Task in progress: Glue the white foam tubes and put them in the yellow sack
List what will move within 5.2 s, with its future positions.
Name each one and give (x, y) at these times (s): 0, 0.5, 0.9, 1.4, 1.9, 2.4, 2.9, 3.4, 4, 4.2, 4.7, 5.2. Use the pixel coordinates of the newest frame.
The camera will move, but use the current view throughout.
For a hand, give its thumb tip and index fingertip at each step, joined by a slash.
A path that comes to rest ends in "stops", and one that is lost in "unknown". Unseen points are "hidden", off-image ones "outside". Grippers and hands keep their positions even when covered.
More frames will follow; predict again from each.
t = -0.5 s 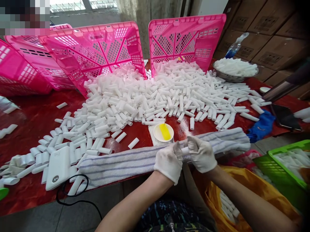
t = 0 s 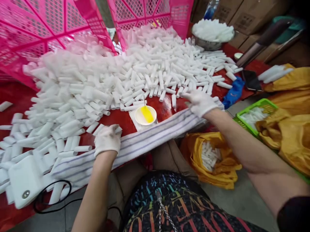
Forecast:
white foam tube: (117, 130) (125, 121) (130, 123) (129, 123) (130, 124) (143, 125) (160, 136) hidden hidden hidden hidden hidden
white foam tube: (174, 101) (167, 101) (152, 114) (154, 117) (154, 120) (158, 120) (168, 133) hidden hidden hidden hidden hidden
white foam tube: (98, 130) (98, 130) (98, 130) (98, 130) (98, 130) (98, 130) (98, 130) (100, 130) (125, 121) (128, 121) (130, 117) (132, 120)
white foam tube: (162, 96) (162, 96) (162, 96) (162, 96) (162, 96) (162, 96) (162, 96) (162, 96) (162, 102) (152, 111) (151, 115) (152, 117)
left hand: (120, 131)/(118, 127) (128, 119)/(126, 118) (134, 124)/(133, 119) (133, 124)/(131, 120) (134, 126)/(133, 120) (151, 127)/(145, 123) (160, 128)/(164, 135) (101, 134)/(98, 128) (127, 122)/(126, 118) (130, 122)/(129, 120) (132, 119)/(131, 116) (135, 121)/(133, 118)

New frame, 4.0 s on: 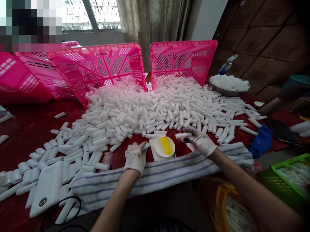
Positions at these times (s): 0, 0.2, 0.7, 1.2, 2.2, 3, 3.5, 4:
white foam tube: (145, 146) (147, 147) (151, 144) (152, 147) (173, 167) hidden hidden hidden
white foam tube: (182, 135) (171, 142) (170, 146) (171, 149) (183, 168) hidden hidden hidden
white foam tube: (115, 146) (115, 146) (115, 146) (115, 146) (115, 146) (138, 148) (146, 147) (147, 147)
white foam tube: hidden hidden hidden (186, 140) (186, 140) (178, 143) (173, 145) (169, 144)
left hand: (146, 148)/(146, 144) (149, 148)/(148, 145) (153, 146)/(151, 143) (154, 149)/(153, 145) (172, 158)/(178, 166) (141, 148)/(137, 144) (151, 149)/(147, 145) (150, 148)/(149, 144)
right hand: (184, 135)/(179, 131) (176, 139)/(173, 138) (175, 147)/(172, 143) (175, 150)/(172, 145) (180, 159)/(183, 169) unknown

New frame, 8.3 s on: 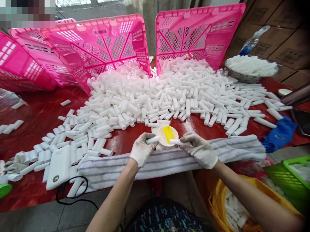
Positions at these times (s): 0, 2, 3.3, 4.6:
white foam tube: hidden hidden (143, 135) (154, 139)
white foam tube: hidden hidden (172, 134) (174, 142)
left hand: (158, 142)/(155, 137) (140, 133)/(146, 124) (147, 138)/(144, 131) (157, 141)/(155, 136)

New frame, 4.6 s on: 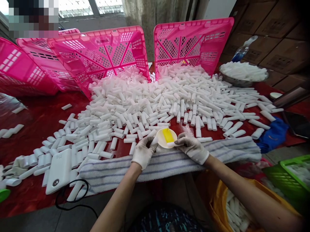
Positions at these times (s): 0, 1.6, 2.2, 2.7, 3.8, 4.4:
white foam tube: (133, 148) (134, 145) (144, 139) (151, 140) (152, 142) (161, 150)
white foam tube: hidden hidden (178, 133) (172, 136) (178, 140) (175, 146)
left hand: (157, 143)/(155, 138) (140, 145)/(134, 139) (146, 139)/(145, 135) (153, 138)/(153, 136) (157, 143)/(153, 137) (157, 141)/(159, 153)
right hand: (176, 146)/(177, 144) (223, 152)/(220, 149) (181, 132)/(179, 129) (177, 138)/(175, 133) (182, 137)/(181, 136) (181, 137)/(180, 140)

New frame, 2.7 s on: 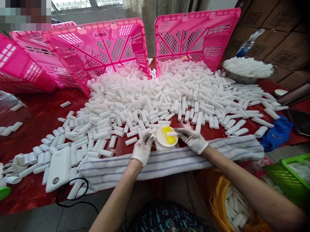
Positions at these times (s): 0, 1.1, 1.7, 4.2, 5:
white foam tube: (151, 138) (152, 140) (162, 149) hidden hidden
white foam tube: (173, 134) (179, 139) (176, 145) hidden hidden
white foam tube: hidden hidden (132, 147) (141, 140) (213, 112)
left hand: (154, 137)/(153, 134) (158, 141)/(153, 135) (157, 140)/(160, 152) (145, 140)/(143, 135) (215, 128)/(209, 123)
right hand: (178, 136)/(175, 131) (184, 136)/(182, 134) (183, 136)/(181, 139) (215, 88)/(216, 96) (209, 98)/(213, 107)

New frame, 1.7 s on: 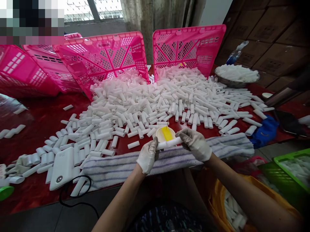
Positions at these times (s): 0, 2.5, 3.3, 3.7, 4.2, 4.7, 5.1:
white foam tube: (133, 144) (142, 138) (204, 111) hidden hidden hidden (146, 140)
white foam tube: hidden hidden hidden hidden (198, 123) (196, 126) (171, 131)
left hand: (157, 137)/(159, 149) (145, 139)/(144, 135) (208, 126)/(203, 122) (204, 118)/(203, 117) unknown
right hand: (179, 133)/(178, 137) (207, 91)/(208, 98) (201, 100)/(206, 108) unknown

